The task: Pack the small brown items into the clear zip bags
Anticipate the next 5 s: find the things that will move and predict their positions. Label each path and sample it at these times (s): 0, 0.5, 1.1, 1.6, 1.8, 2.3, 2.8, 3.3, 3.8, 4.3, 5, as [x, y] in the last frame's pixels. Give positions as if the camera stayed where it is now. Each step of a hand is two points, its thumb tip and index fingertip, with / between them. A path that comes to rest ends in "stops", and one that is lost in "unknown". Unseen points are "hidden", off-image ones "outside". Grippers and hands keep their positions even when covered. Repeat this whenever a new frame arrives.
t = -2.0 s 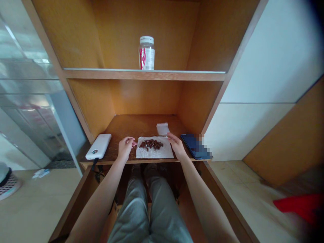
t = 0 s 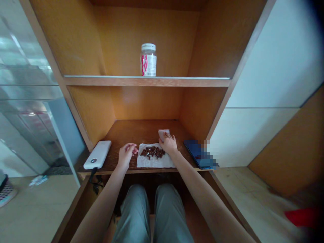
clear zip bag: [164, 134] [164, 133] [160, 130] [149, 135] [149, 137] [147, 146] [147, 147] [147, 148] [147, 150] [149, 149] [152, 148]
left hand: [135, 146]/[136, 146] [138, 135]/[139, 135] [143, 136]/[143, 135] [146, 139]/[143, 136] [144, 139]/[142, 138] [144, 143]/[147, 144] [147, 144]/[149, 143] [147, 142]/[148, 145] [148, 143]/[149, 145] [150, 144]/[152, 145] [153, 143]/[153, 144]
right hand: [160, 139]/[162, 133] [162, 139]/[161, 135] [167, 130]/[162, 127] [155, 139]/[151, 142] [153, 141]/[150, 141] [152, 144]/[150, 140] [152, 142]/[151, 143] [151, 146]/[148, 144] [150, 146]/[148, 145] [152, 145]/[151, 146] [154, 144]/[152, 145]

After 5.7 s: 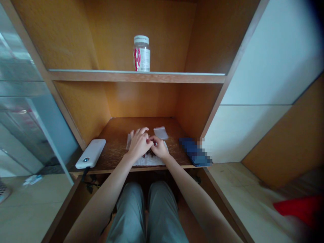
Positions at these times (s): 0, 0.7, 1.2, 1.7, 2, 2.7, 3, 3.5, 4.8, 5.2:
clear zip bag: [130, 141] [134, 136] [145, 141] [143, 143] [135, 141] [135, 145] stops
left hand: [149, 141]/[149, 143] [150, 142]/[150, 143] [143, 147]/[150, 134] [143, 147]/[148, 139] [137, 146]/[138, 136] [136, 150]/[135, 140] [136, 151]/[136, 141] stops
right hand: [150, 143]/[148, 143] [147, 143]/[146, 142] [144, 147]/[145, 139] [145, 146]/[144, 142] [150, 140]/[148, 140] [154, 138]/[154, 139] [159, 146]/[158, 147] [157, 152]/[161, 152] [150, 139]/[147, 140] unknown

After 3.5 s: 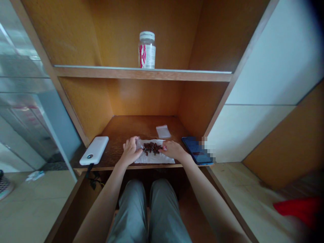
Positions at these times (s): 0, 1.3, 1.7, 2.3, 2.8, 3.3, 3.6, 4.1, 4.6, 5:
right hand: [160, 150]/[163, 150] [153, 137]/[150, 138] unknown

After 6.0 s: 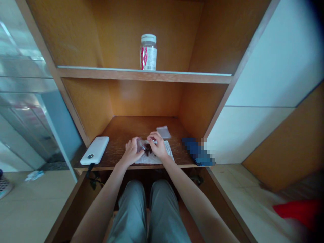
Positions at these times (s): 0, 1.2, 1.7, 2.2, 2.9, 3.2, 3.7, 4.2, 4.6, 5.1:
clear zip bag: [141, 144] [145, 142] [143, 145] [143, 149] stops
left hand: [142, 150]/[140, 139] [147, 146]/[146, 143] [143, 143]/[145, 145] [142, 145]/[142, 146] [142, 147]/[142, 146] [142, 146]/[142, 146] [140, 144]/[140, 143] stops
right hand: [150, 139]/[148, 140] [153, 138]/[152, 137] [147, 143]/[146, 147] [146, 144]/[146, 147] [146, 146]/[144, 147] [146, 146]/[144, 147] [146, 144]/[145, 146] stops

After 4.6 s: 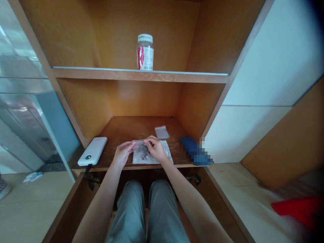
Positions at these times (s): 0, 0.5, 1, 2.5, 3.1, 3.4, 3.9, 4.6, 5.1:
left hand: [134, 144]/[135, 143] [136, 145]/[137, 143] [138, 146]/[139, 145] [137, 145]/[139, 143] [137, 145]/[138, 145] [139, 147]/[140, 147] [140, 148]/[141, 149] [139, 147]/[140, 148] [138, 146]/[139, 146]
right hand: [146, 141]/[144, 144] [145, 143]/[143, 145] [144, 144]/[143, 145] stops

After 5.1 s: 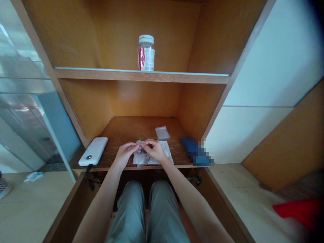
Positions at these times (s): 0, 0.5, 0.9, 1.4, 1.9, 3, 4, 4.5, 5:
clear zip bag: [142, 153] [141, 153] [141, 151] [142, 152] [142, 151] [132, 139] stops
clear zip bag: [163, 133] [163, 133] [163, 133] [163, 133] [163, 133] [163, 133] [163, 133] [159, 130] [157, 122]
left hand: [139, 147]/[140, 146] [140, 148]/[141, 148] [138, 145]/[138, 145] [138, 147]/[140, 146] [136, 144]/[139, 143] [134, 141]/[133, 140] stops
right hand: [142, 146]/[141, 147] [142, 147]/[141, 149] [144, 145]/[143, 148] [145, 144]/[144, 147] [147, 142]/[146, 148] [152, 140]/[148, 137] [157, 134]/[160, 128] [161, 133]/[163, 130] [164, 124]/[164, 124]

